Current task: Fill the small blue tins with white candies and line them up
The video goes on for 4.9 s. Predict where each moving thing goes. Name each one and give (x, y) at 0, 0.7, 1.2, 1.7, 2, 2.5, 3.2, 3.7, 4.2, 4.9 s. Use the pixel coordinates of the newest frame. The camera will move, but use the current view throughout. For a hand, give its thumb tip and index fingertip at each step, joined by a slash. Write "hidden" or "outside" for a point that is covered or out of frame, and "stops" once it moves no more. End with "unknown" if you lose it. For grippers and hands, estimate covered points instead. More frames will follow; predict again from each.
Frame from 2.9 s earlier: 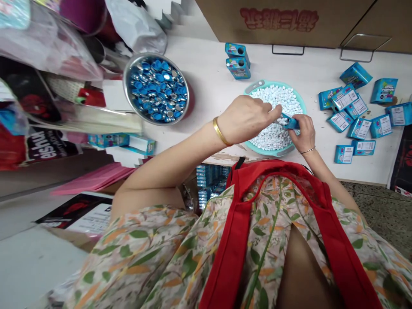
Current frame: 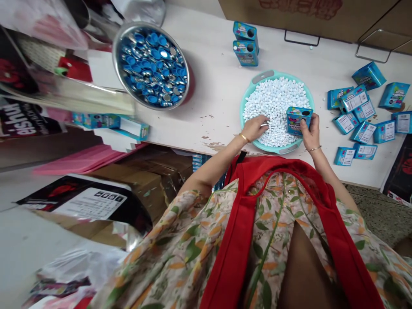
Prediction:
narrow metal scoop: (265, 124) (279, 120) (279, 115) (270, 117) (272, 120) (278, 118) (299, 123) (248, 56) (257, 87) (267, 126)
small blue tin: (299, 120) (293, 124) (295, 124) (311, 120) (312, 123) (297, 125) (294, 129) (251, 67) (246, 64) (246, 64)
small blue tin: (344, 156) (344, 156) (344, 156) (344, 156) (344, 156) (344, 156) (344, 156) (344, 156) (335, 144) (315, 149)
left hand: (266, 127)/(269, 123) (268, 120)/(270, 119) (261, 114)/(263, 115) (267, 124)/(271, 120) (266, 125)/(267, 118) (269, 121)/(273, 116) (284, 133)/(288, 117) (248, 67)/(241, 57) (248, 94)/(246, 87) (266, 130)/(268, 125)
right hand: (302, 122)/(305, 115) (287, 133)/(293, 120) (287, 132)/(294, 119) (307, 130)/(317, 118) (307, 130)/(317, 121) (291, 131)/(297, 120) (282, 134)/(289, 120) (350, 156)/(360, 163) (328, 140)/(331, 143) (336, 140)/(316, 135)

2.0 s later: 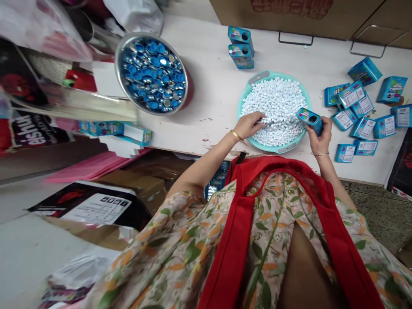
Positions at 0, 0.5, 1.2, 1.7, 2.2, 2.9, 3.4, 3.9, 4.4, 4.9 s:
narrow metal scoop: (270, 120) (275, 117) (295, 121) (243, 58) (253, 88) (265, 126) (264, 127) (267, 122) (277, 120) (283, 119)
small blue tin: (310, 120) (295, 123) (291, 127) (246, 68) (241, 66) stops
small blue tin: (345, 153) (345, 153) (345, 153) (345, 153) (334, 141) (313, 146) (311, 165) (304, 136) (299, 126) (295, 125)
left hand: (264, 125)/(265, 119) (266, 120)/(270, 115) (281, 131)/(284, 115) (243, 68)/(237, 59) (245, 95)/(242, 89) (264, 130)/(267, 125) (264, 128)/(267, 123) (263, 126)/(265, 120) (263, 123)/(269, 117) (268, 114)/(269, 120)
right hand: (305, 128)/(315, 118) (289, 130)/(294, 118) (280, 133)/(287, 119) (351, 152)/(362, 159) (327, 138)/(331, 140) (334, 135)/(314, 132) (316, 168)/(311, 153) (305, 144)/(310, 131) (297, 135)/(298, 122) (294, 134)/(297, 122)

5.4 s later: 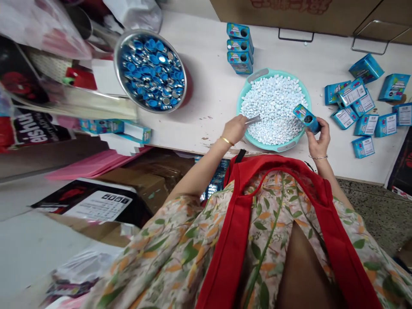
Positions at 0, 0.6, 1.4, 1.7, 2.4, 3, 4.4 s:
narrow metal scoop: (252, 120) (272, 117) (284, 117) (250, 119) (270, 121) (281, 120) (267, 119)
small blue tin: (306, 118) (313, 119) (294, 121) (300, 119) (311, 120) (295, 122) (304, 122)
left hand: (246, 126)/(248, 124) (266, 123)/(267, 118) (268, 113)/(269, 120) (240, 123)/(241, 121) (262, 126)/(262, 121) (267, 119)/(269, 118) (262, 126)/(261, 119)
right hand: (305, 130)/(313, 119) (311, 130)/(319, 120) (294, 131)/(295, 120) (301, 131)/(305, 119) (309, 132)/(317, 121) (297, 133)/(299, 121) (304, 133)/(310, 122)

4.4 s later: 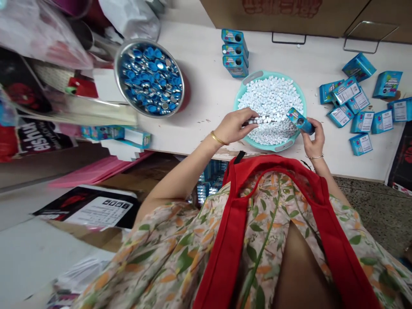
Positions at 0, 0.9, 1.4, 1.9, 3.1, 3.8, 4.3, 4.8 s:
narrow metal scoop: (264, 119) (253, 112) (257, 126) (270, 123) (237, 74) (244, 70) (240, 79) (260, 125)
small blue tin: (301, 121) (294, 121) (307, 119) (289, 123) (236, 74) (237, 70) stops
small blue tin: (346, 90) (346, 90) (346, 90) (346, 90) (342, 95) (331, 104) (318, 114) (280, 117)
left hand: (258, 126)/(258, 120) (242, 117)/(244, 114) (259, 128)/(260, 125) (258, 127)/(260, 124) (226, 83)/(227, 74) (234, 77)/(237, 72) (234, 88)/(233, 82) (258, 129)/(258, 127)
right hand: (301, 131)/(306, 120) (294, 132)/(299, 121) (305, 132)/(314, 122) (291, 132)/(293, 121) (339, 111)/(344, 90) unknown

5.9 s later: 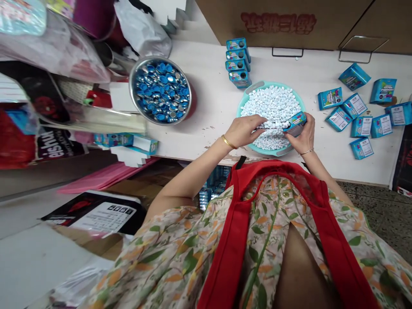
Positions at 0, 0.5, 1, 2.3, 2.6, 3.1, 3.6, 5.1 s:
narrow metal scoop: (272, 125) (275, 123) (263, 128) (273, 127) (253, 126) (267, 127) (270, 126) (265, 127)
small blue tin: (295, 124) (288, 122) (297, 129) (284, 126) (288, 133) (294, 134) (286, 127) (306, 120)
left hand: (262, 130)/(265, 122) (264, 120)/(265, 125) (259, 132)/(260, 129) (258, 123)/(261, 127) (247, 130)/(248, 128) (265, 130)/(266, 125) (260, 129)/(263, 125) (267, 130)/(267, 126)
right hand: (282, 132)/(299, 113) (278, 131)/(292, 111) (291, 136)/(300, 113) (275, 142)/(285, 115) (286, 138)/(284, 123) (289, 141)/(294, 132) (286, 135)/(286, 123) (300, 131)/(311, 118)

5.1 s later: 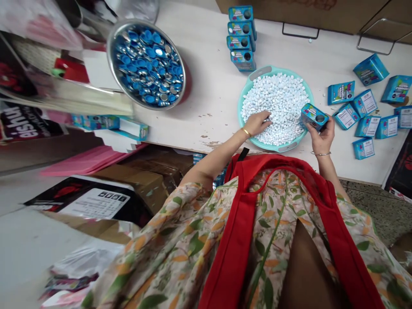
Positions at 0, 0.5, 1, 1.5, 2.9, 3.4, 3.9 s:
narrow metal scoop: (268, 118) (278, 118) (284, 120) (262, 123) (288, 114) (236, 63) (249, 91)
small blue tin: (314, 117) (296, 120) (290, 122) (300, 120) (284, 123) (239, 73) (243, 75)
small blue tin: (341, 93) (341, 93) (341, 93) (341, 93) (341, 93) (336, 98) (351, 101)
left hand: (270, 122)/(270, 118) (269, 123)/(270, 117) (271, 120)/(272, 122) (256, 126)/(257, 125) (272, 123)/(276, 110) (231, 78)/(230, 67) (241, 100)/(239, 93)
right hand: (306, 128)/(319, 114) (295, 128)/(298, 116) (291, 129)/(290, 117) (297, 128)/(304, 116) (278, 127)/(284, 113) (333, 97)/(357, 97) (346, 103)/(355, 94)

